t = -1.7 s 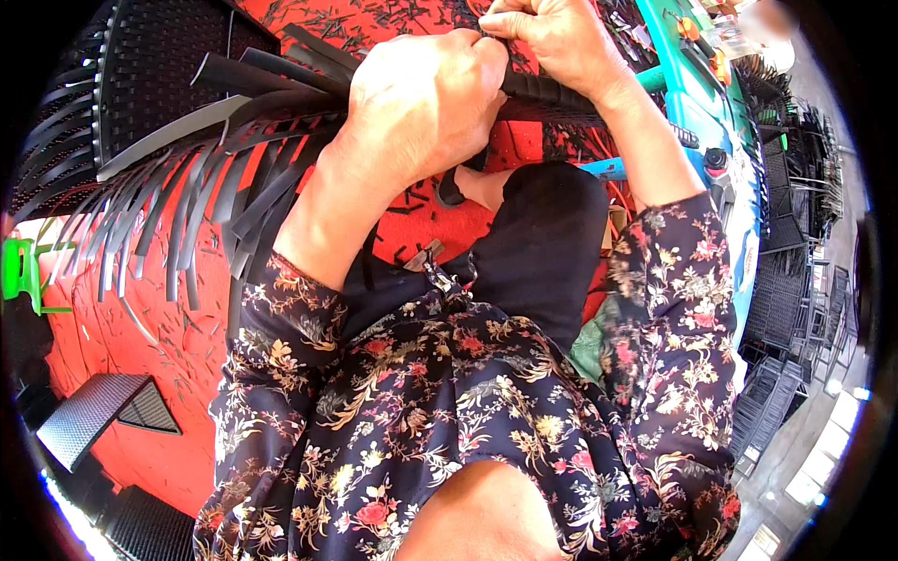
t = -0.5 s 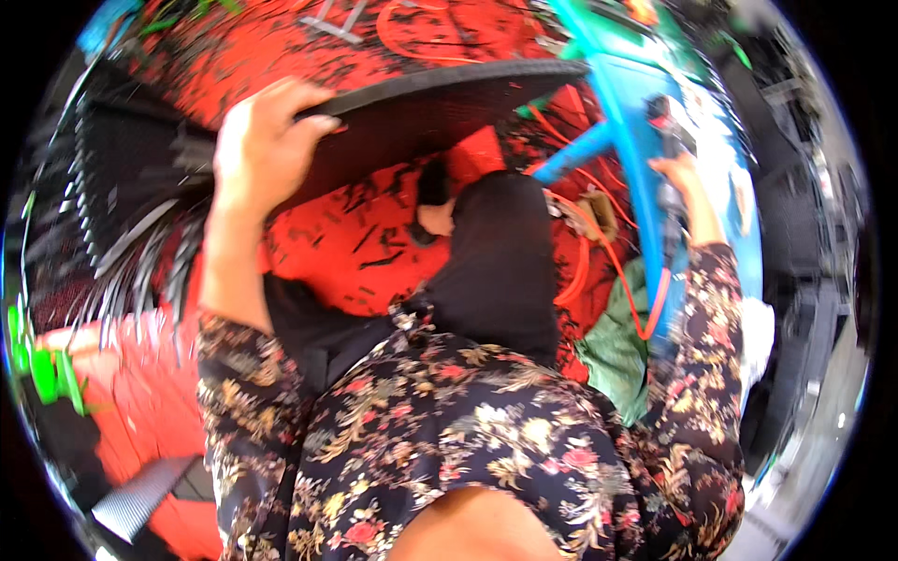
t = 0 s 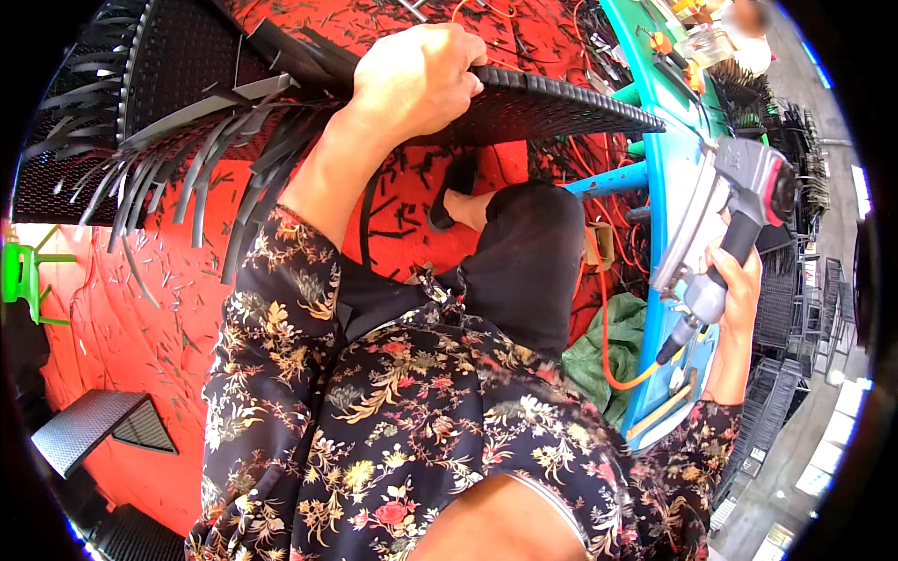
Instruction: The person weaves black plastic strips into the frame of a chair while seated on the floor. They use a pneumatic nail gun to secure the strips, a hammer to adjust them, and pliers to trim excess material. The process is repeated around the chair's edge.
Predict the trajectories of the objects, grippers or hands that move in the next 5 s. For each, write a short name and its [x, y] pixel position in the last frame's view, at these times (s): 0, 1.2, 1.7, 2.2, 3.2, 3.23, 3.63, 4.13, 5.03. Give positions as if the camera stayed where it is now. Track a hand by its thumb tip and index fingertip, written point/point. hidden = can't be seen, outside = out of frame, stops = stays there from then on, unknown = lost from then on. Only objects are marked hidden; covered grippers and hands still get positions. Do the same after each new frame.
black woven chair: [330, 91] [361, 110] [362, 102] [425, 114] [311, 70] [306, 72] [323, 66] [322, 60] [345, 79]
grey pneumatic nail gun: [732, 224] [581, 216] [686, 244] [701, 244] [689, 215] stops
wooden-handled hammer: [666, 407] hidden hidden hidden [709, 371] [718, 359] [622, 140] [564, 131] [653, 386]
black plastic strip: hidden hidden hidden hidden [448, 37] [445, 37] [488, 31] [488, 15] outside
left hand: [467, 81]/[464, 63] [493, 106]/[496, 105] [481, 102]/[490, 83] [439, 55]/[434, 46] [427, 69]/[456, 16] [430, 69]/[459, 14] [474, 68]/outside [465, 57]/outside [349, 6]/outside
right hand: [715, 245]/[712, 229] [622, 264]/[603, 231] [689, 251]/[680, 227] [667, 217]/[688, 220] [718, 342]/[730, 334] [725, 330]/[736, 320] [614, 169]/[626, 97] [555, 140]/[558, 84] [671, 368]/[680, 368]

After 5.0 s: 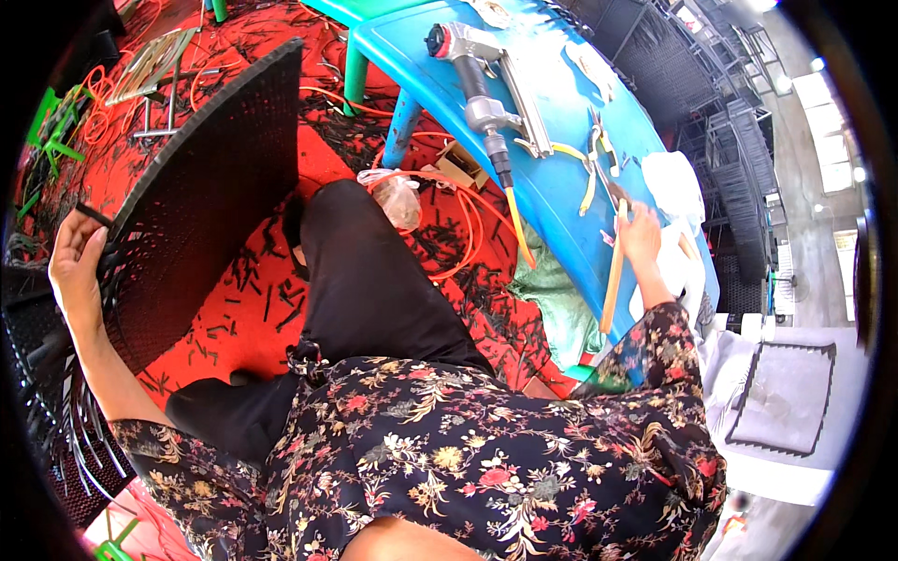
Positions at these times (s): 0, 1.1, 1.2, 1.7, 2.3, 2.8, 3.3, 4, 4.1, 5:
black woven chair: [140, 273] [94, 322] [87, 331] [86, 326] [81, 324] [92, 331] [113, 346] [125, 355] [125, 355] [107, 331]
wooden-handled hammer: [619, 245] [588, 266] stops
yellow-handled pliers: [585, 165] [610, 133] [498, 86] [105, 236] [58, 263] [128, 214] [144, 163] hidden hidden [561, 167]
black plastic strip: [93, 215] [114, 195] [106, 203] [109, 190] [109, 190] [121, 195] [107, 227] hidden hidden hidden
left hand: [95, 231]/[91, 211] [138, 218]/[120, 179] [129, 221]/[106, 175] [145, 223]/[107, 153] [139, 213]/[88, 160] [120, 205]/[122, 197] [108, 228]/[111, 221] [76, 260]/[102, 185] [71, 262]/[91, 188] [158, 224]/[153, 211]
right hand: [623, 214]/[633, 205] [605, 140]/[600, 125] [527, 111]/[522, 81] [180, 190]/[164, 165] [144, 244]/[144, 194] [242, 156]/[192, 134] [245, 128]/[205, 96] [498, 99]/[506, 68] [342, 123]/[329, 80] [135, 199]/[140, 204]

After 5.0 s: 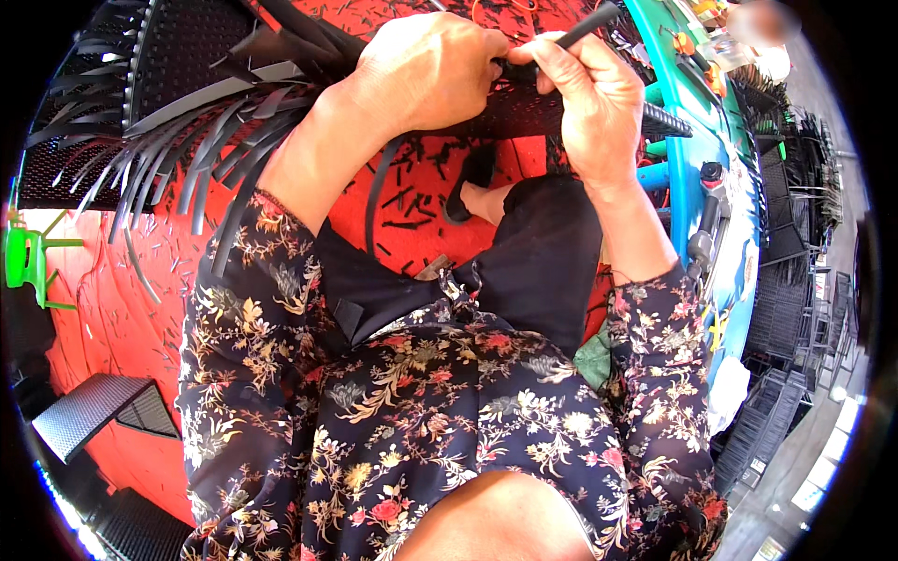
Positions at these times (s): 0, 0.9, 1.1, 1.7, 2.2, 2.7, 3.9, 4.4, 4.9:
black woven chair: [316, 77] [338, 104] [328, 114] [320, 92] [315, 86] [316, 76] [314, 102] [327, 100] [288, 101]
black plastic strip: [568, 38] [525, 51] [495, 48] [496, 38] [502, 35] hidden [519, 81] [500, 48] hidden
left hand: [487, 70]/[489, 55] [502, 98]/[500, 74] [484, 101]/[499, 72] [480, 90]/[510, 64] [468, 81]/[504, 53] [472, 73]/[506, 54] [480, 96]/[484, 74] [494, 94]/[480, 75] [481, 94]/[480, 68]
right hand: [536, 43]/[518, 46] outside/[529, 11] [461, 23]/[489, 40] [514, 51]/[484, 41] [503, 33]/[479, 29] [499, 57]/[453, 39] [556, 69]/[554, 83] [484, 6]/[496, 16] [461, 40]/[478, 42]

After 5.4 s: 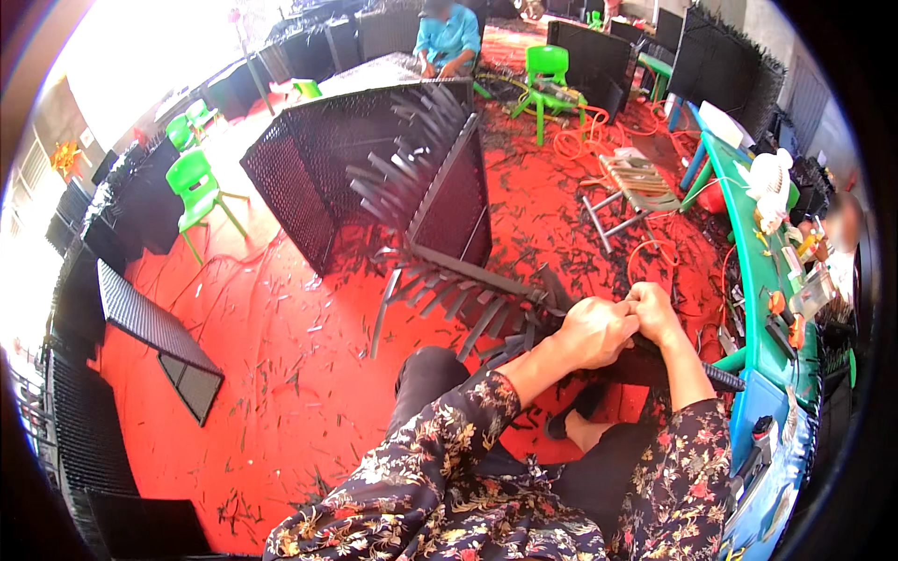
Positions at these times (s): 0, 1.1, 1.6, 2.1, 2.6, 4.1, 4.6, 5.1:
black woven chair: [512, 302] [570, 334] [574, 328] [524, 290] [516, 298] [538, 305] [565, 331] [556, 311]
grey pneumatic nail gun: hidden [758, 469] [746, 467] [752, 478] [732, 425] [706, 424] [753, 470] [750, 456]
left hand: [627, 344]/[623, 329] [605, 297]/[607, 288] [595, 295]/[599, 286] [613, 318]/[618, 302] [610, 327]/[616, 314] [622, 336]/[633, 330] [593, 316]/[604, 303] [566, 281]/[581, 275]
right hand: [623, 305]/[628, 307] [674, 354]/[700, 331] [752, 451]/[760, 464] [742, 480]/[743, 485] [717, 457]/[722, 425] [703, 451]/[695, 446] [747, 453]/[751, 456] [758, 465]/[772, 463]

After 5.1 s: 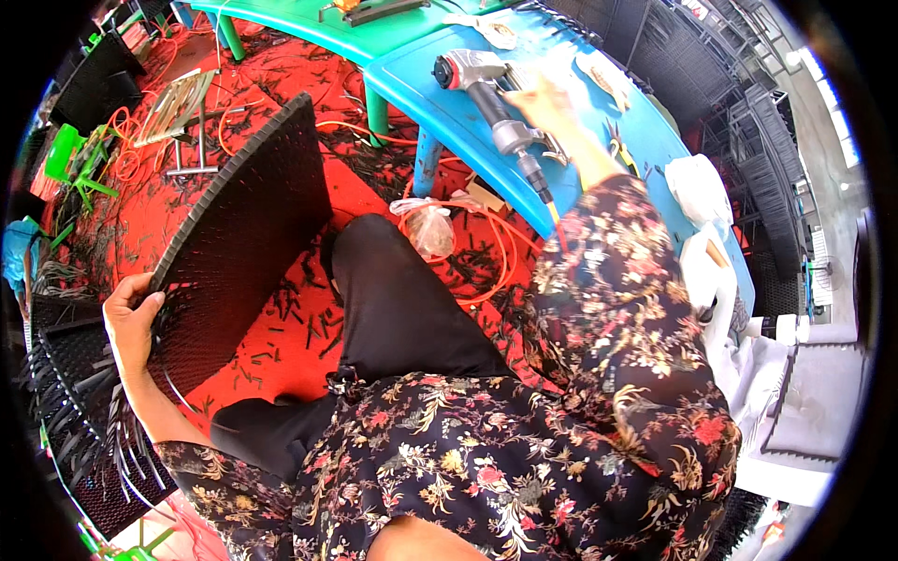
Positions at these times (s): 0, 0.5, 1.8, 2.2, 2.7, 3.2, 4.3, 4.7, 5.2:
black woven chair: [182, 316] [189, 304] [152, 370] [151, 366] [153, 360] [193, 324] [173, 325] [173, 337] [128, 369]
wooden-handled hammer: hidden [639, 255] [221, 311] [179, 331] [175, 310] [651, 225] [654, 211] hidden hidden
yellow-handled pliers: [619, 151] [619, 151] [619, 151] [619, 151] [619, 151] [619, 151] [599, 145] [620, 160] [266, 181]
left hand: [156, 297]/[156, 277] [162, 273]/[163, 253] [186, 289]/[177, 262] [185, 281]/[177, 255] [191, 279]/[180, 252] [175, 276]/[152, 237] [147, 287]/[129, 253] [151, 272]/[129, 241] [139, 264]/[139, 270]
right hand: [509, 95]/[524, 77] [644, 159]/[654, 159] [273, 256]/[240, 207] [222, 279]/[184, 254] [224, 248]/[191, 206] [650, 180]/[652, 163] [579, 169]/[606, 153] [612, 185]/[623, 168] [275, 204]/[237, 166]

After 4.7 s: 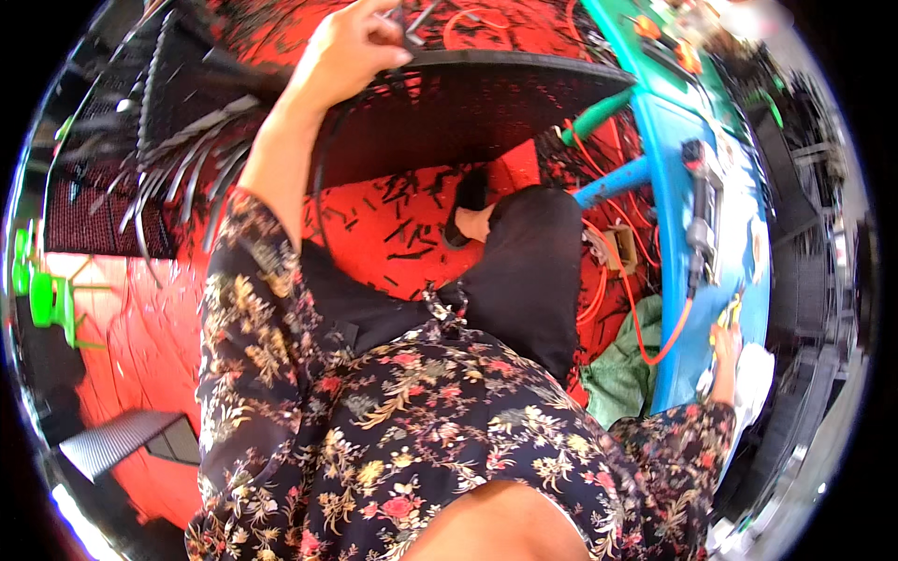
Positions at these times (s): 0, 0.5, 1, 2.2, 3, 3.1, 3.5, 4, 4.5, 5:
black woven chair: [344, 126] [268, 108] [275, 108] [264, 144] [324, 172] [324, 174] [324, 178] [329, 197] [315, 228] [312, 214]
yellow-handled pliers: [731, 316] [555, 88] [449, 48] hidden [703, 306] [703, 306] [703, 306] hidden hidden hidden
black plastic strip: [398, 21] [416, 23] [429, 23] hidden hidden hidden hidden hidden hidden hidden
black plastic strip: hidden hidden hidden hidden [499, 94] [499, 95] [525, 110] [489, 91] [460, 174] [456, 158]
left hand: [395, 52]/[396, 9] [408, 33]/[397, 38] [423, 35]/[414, 37] [387, 30]/[417, 11] [453, 153]/[445, 128] [450, 157]/[442, 137] [462, 161]/[442, 142] [469, 184]/[442, 167] [453, 243]/[446, 206] [447, 219]/[467, 175]
right hand: [716, 328]/[729, 323] [587, 131]/[596, 77] [510, 83]/[497, 38] [604, 192]/[616, 138] [479, 101]/[477, 102] [480, 104]/[476, 110] [508, 120]/[513, 155] [466, 76]/[470, 104] [419, 134]/[450, 144] [418, 137]/[440, 141]

